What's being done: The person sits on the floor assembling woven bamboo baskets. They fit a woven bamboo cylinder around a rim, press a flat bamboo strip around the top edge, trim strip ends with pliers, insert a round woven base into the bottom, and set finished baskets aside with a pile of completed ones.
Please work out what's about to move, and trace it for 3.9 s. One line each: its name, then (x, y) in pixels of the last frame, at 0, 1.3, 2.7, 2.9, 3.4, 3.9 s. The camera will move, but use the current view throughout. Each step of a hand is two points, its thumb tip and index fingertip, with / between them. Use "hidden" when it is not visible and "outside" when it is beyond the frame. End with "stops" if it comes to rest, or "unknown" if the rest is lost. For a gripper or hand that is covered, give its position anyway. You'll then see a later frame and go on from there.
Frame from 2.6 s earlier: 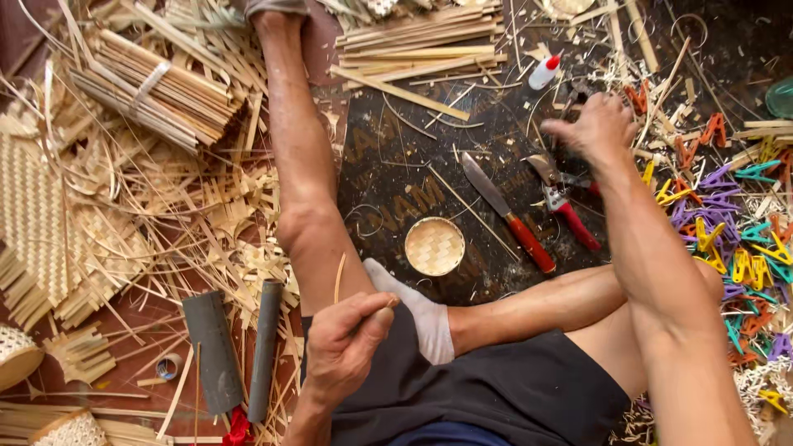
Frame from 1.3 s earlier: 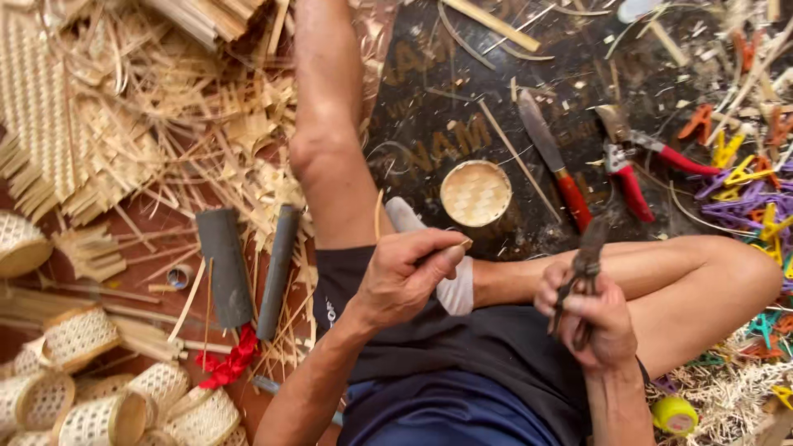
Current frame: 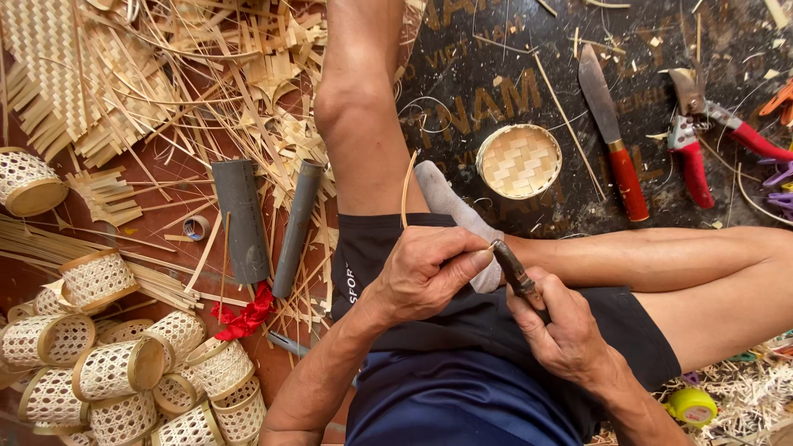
thin flat bamboo strip: (405, 213) (405, 205) (420, 215) (422, 221) (418, 228) (421, 229)
dark-handled pliers: (519, 279) (523, 273) (548, 272) (533, 285) (526, 289) (522, 291)
left hand: (487, 256)/(485, 253) (457, 255)/(448, 246) (512, 249)/(513, 239) (505, 266)/(503, 264) (487, 270)/(486, 270) (493, 278)/(490, 274)
right hand: (514, 300)/(522, 293) (521, 301)/(529, 291) (539, 300)/(555, 284) (530, 317)/(548, 319) (518, 320)/(535, 311) (516, 320)/(531, 319)

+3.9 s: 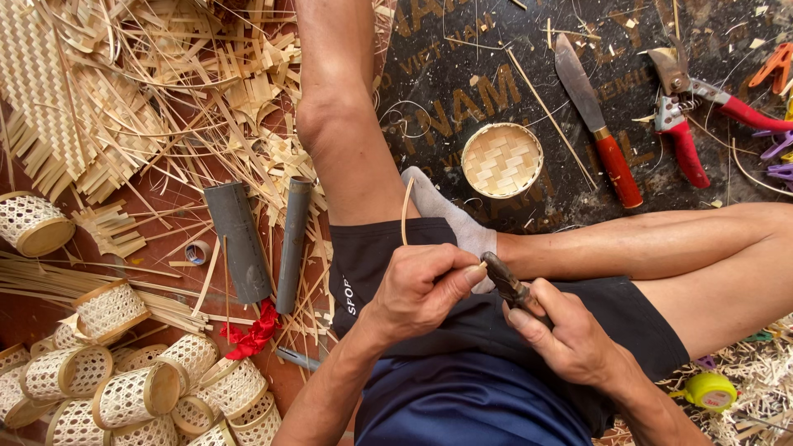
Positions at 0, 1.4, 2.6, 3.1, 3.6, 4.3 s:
thin flat bamboo strip: (404, 233) (390, 186) (536, 311) (518, 134) (605, 129) (562, 241)
dark-handled pliers: (512, 286) outside (772, 19) stops
small woven bamboo basket: (502, 160) (502, 160) (502, 160) (502, 160) (502, 165) (500, 181)
left hand: (480, 276)/(477, 272) (324, 223)/(342, 214) (425, 349)/(436, 347) (477, 219)/(484, 208) (478, 175)/(458, 146) (449, 180)/(468, 166)
right hand: (513, 315)/(528, 313) (718, 22)/(749, 19) (684, 365)/(644, 355) (527, 226)/(539, 212) (641, 249)/(644, 230) (689, 307)/(651, 299)

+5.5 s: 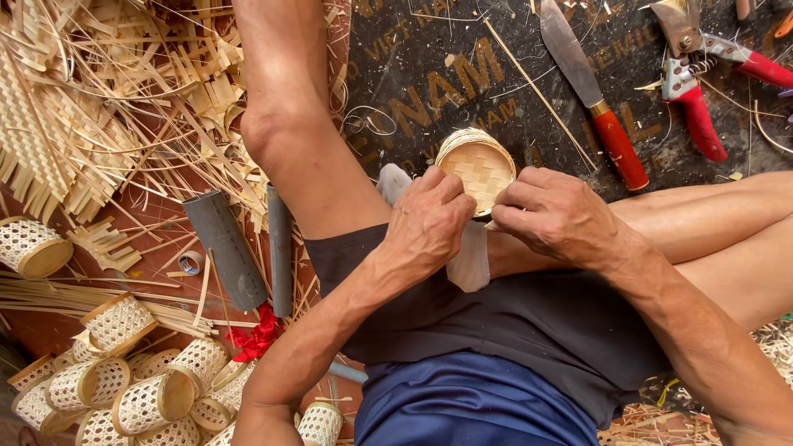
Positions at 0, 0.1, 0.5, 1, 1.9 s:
thin flat bamboo strip: (477, 141) (478, 142) (475, 143) (488, 147) (491, 161)
left hand: (463, 215)/(463, 215) (464, 215)/(462, 216) (458, 221)/(464, 213) (466, 219)/(467, 213) (464, 231)/(462, 223)
right hand: (507, 227)/(502, 216) (505, 226)/(499, 214) (487, 222)/(495, 212) (503, 218)/(510, 210) (525, 245)/(514, 229)

